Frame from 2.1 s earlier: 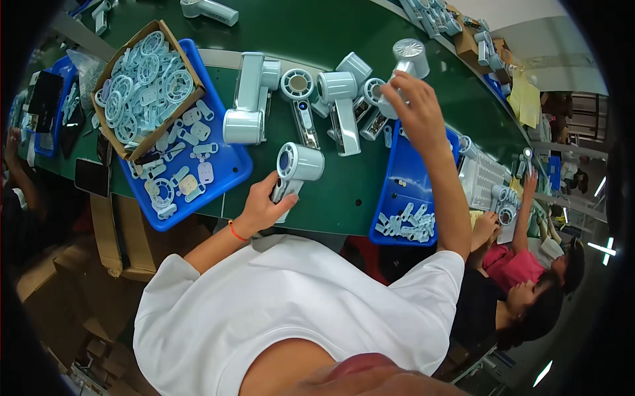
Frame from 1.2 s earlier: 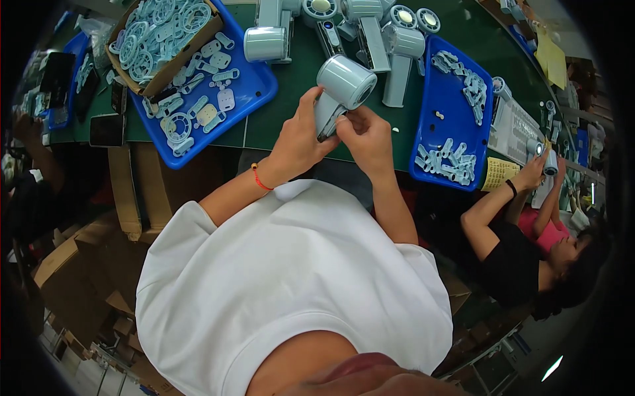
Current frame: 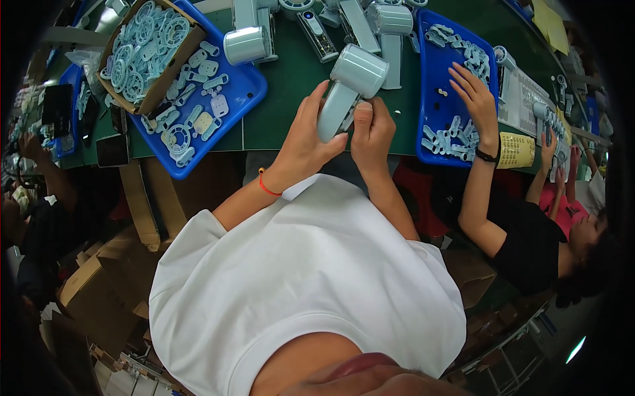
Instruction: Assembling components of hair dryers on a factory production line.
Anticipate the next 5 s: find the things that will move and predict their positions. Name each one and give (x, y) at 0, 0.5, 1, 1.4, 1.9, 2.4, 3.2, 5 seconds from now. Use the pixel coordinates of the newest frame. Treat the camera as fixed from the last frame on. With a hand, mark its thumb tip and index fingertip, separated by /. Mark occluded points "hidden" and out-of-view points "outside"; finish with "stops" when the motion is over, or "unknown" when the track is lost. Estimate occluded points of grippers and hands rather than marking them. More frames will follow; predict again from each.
light blue handheld dryer body: (351, 84) (333, 79) (286, 33) outside (285, 4) (287, 27) stops
light blue handheld dryer body: hidden hidden hidden outside outside outside (344, 88) (351, 89)
small light blue switch cover: (348, 118) (345, 115) (363, 126) (348, 134) (341, 137) (358, 120) (346, 121) (341, 119)
left hand: (343, 137)/(324, 82) (340, 136)/(323, 94) (313, 87)/(284, 53) (313, 18)/outside outside outside (347, 144)/(326, 90) (347, 136)/(335, 101)
right hand: (358, 104)/(358, 110) (362, 100)/(356, 113) (365, 116)/(362, 120) (343, 133)/(344, 126) (335, 135)/(338, 123) (364, 118)/(359, 100) (344, 120)/(352, 112) (344, 111)/(351, 103)

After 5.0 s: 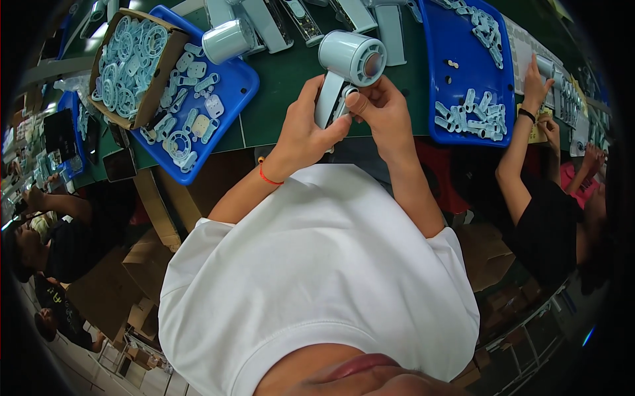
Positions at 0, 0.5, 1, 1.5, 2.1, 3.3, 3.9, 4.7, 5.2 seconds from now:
light blue handheld dryer body: (346, 71) (396, 138) (347, 105) (352, 106) (355, 108) hidden outside outside hidden
small light blue switch cover: hidden hidden hidden hidden hidden hidden hidden (465, 84) (423, 57)
left hand: (350, 122)/(334, 84) (311, 131)/(298, 98) (333, 129)/(342, 95) (345, 123)/(350, 94) (345, 121)/(352, 94) outside (419, 9)/(434, 18) outside outside
right hand: (343, 95)/(351, 84) (358, 114)/(362, 112) (356, 122)/(349, 84) (358, 123)/(359, 93) (360, 120)/(363, 95) (434, 100)/(435, 89) (447, 49)/(446, 40) (465, 78)/(463, 67) (428, 57)/(419, 36)

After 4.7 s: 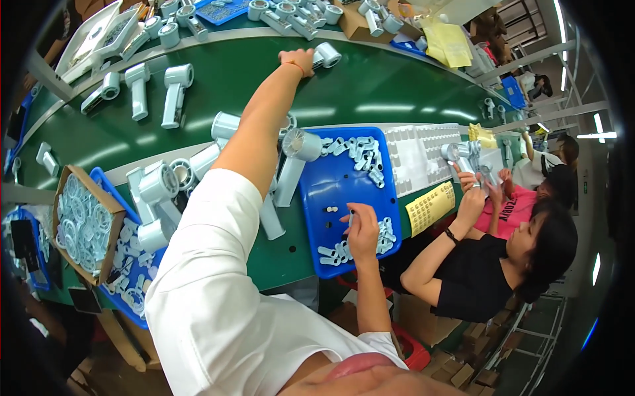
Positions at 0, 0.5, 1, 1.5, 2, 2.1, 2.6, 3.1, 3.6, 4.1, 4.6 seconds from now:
light blue handheld dryer body: (323, 56) (235, 124) (247, 266) (255, 268) (256, 264) (255, 263) (257, 264) (266, 285) (241, 285) (241, 284) (235, 280)
small light blue switch cover: (351, 220) (302, 229) (265, 259) (266, 262) (265, 262) (263, 263) (260, 264) hidden hidden hidden (256, 266)
left hand: (310, 74)/(307, 58) (242, 183)/(227, 131) (265, 280)/(244, 236) (272, 280)/(246, 235) (268, 275)/(246, 236) (266, 274)/(245, 236) (262, 277)/(251, 241) (257, 319)/(267, 317) (243, 278)/(241, 258) (245, 275)/(244, 258) (244, 293)/(222, 256)
right hand: (351, 214)/(349, 206) (305, 232)/(299, 209) (264, 265)/(267, 246) (266, 264)/(269, 250) (265, 261)/(270, 254) (264, 261)/(269, 254) (261, 263)/(261, 245) (248, 274)/(253, 254) (256, 274)/(248, 253) (254, 274)/(250, 256) (258, 288)/(248, 260)

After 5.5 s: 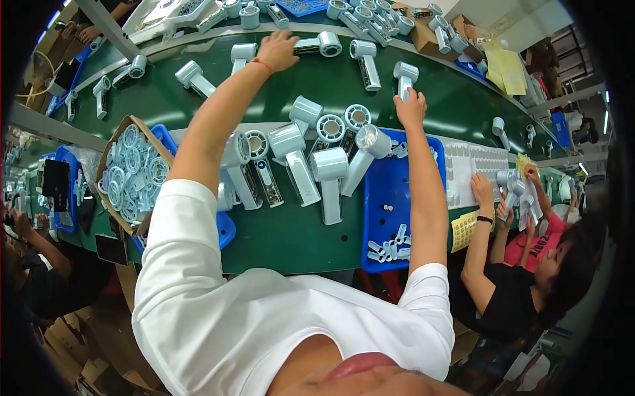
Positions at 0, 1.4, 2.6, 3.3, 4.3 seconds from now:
light blue handheld dryer body: (320, 45) (279, 233) (279, 249) stops
light blue handheld dryer body: (365, 59) (392, 59) (350, 216) stops
light blue handheld dryer body: hidden hidden (244, 83) (242, 244) (272, 237)
left hand: (290, 60)/(297, 33) (279, 263)/(265, 239) (254, 65)/(257, 50) (258, 282)/(253, 240) (283, 280)/(275, 234)
right hand: (398, 98)/(411, 83) (388, 73)/(394, 75) (424, 168)/(421, 152) (420, 191)/(427, 180) (315, 263)/(309, 245)

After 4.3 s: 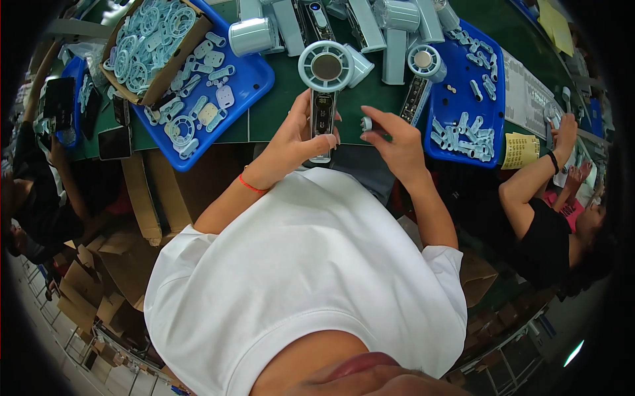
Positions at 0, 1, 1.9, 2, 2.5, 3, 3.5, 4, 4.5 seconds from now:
light blue handheld dryer body: (324, 87) (352, 83) (352, 89) (354, 89) (364, 98) (396, 168) (348, 122) (359, 128) (351, 126)
small light blue switch cover: (366, 124) (357, 119) (349, 120) (348, 119) (355, 126) hidden hidden hidden hidden
left hand: (335, 141)/(324, 90) (359, 143)/(333, 79) (348, 137)/(334, 89) (348, 136)/(335, 89) (351, 145)/(349, 102) (321, 144)/(328, 117) (349, 155)/(369, 135) (347, 141)/(360, 114) (337, 139)/(350, 111)
right hand: (369, 137)/(365, 111) (357, 121)/(365, 107) (354, 113)/(360, 113) (352, 113)/(359, 115) (356, 120)/(351, 96) (356, 139)/(396, 130) (344, 132)/(339, 100) (359, 141)/(371, 113) (352, 143)/(360, 113)

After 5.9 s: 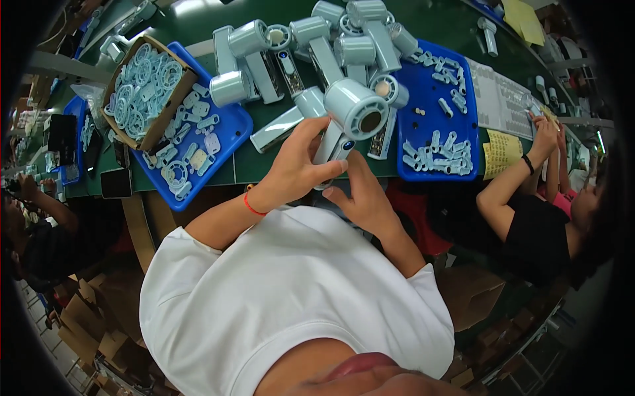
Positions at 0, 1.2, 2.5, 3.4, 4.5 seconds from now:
light blue handheld dryer body: hidden outside (276, 47) stops
light blue handheld dryer body: hidden outside (320, 42) stops
light blue handheld dryer body: hidden hidden hidden outside (274, 104)
left hand: (341, 164)/(334, 123) outside outside outside (288, 152)/(268, 96)
right hand: (327, 186)/(335, 151) (414, 1)/outside (364, 104)/(339, 90) (435, 112)/(430, 104) (347, 181)/(342, 165)

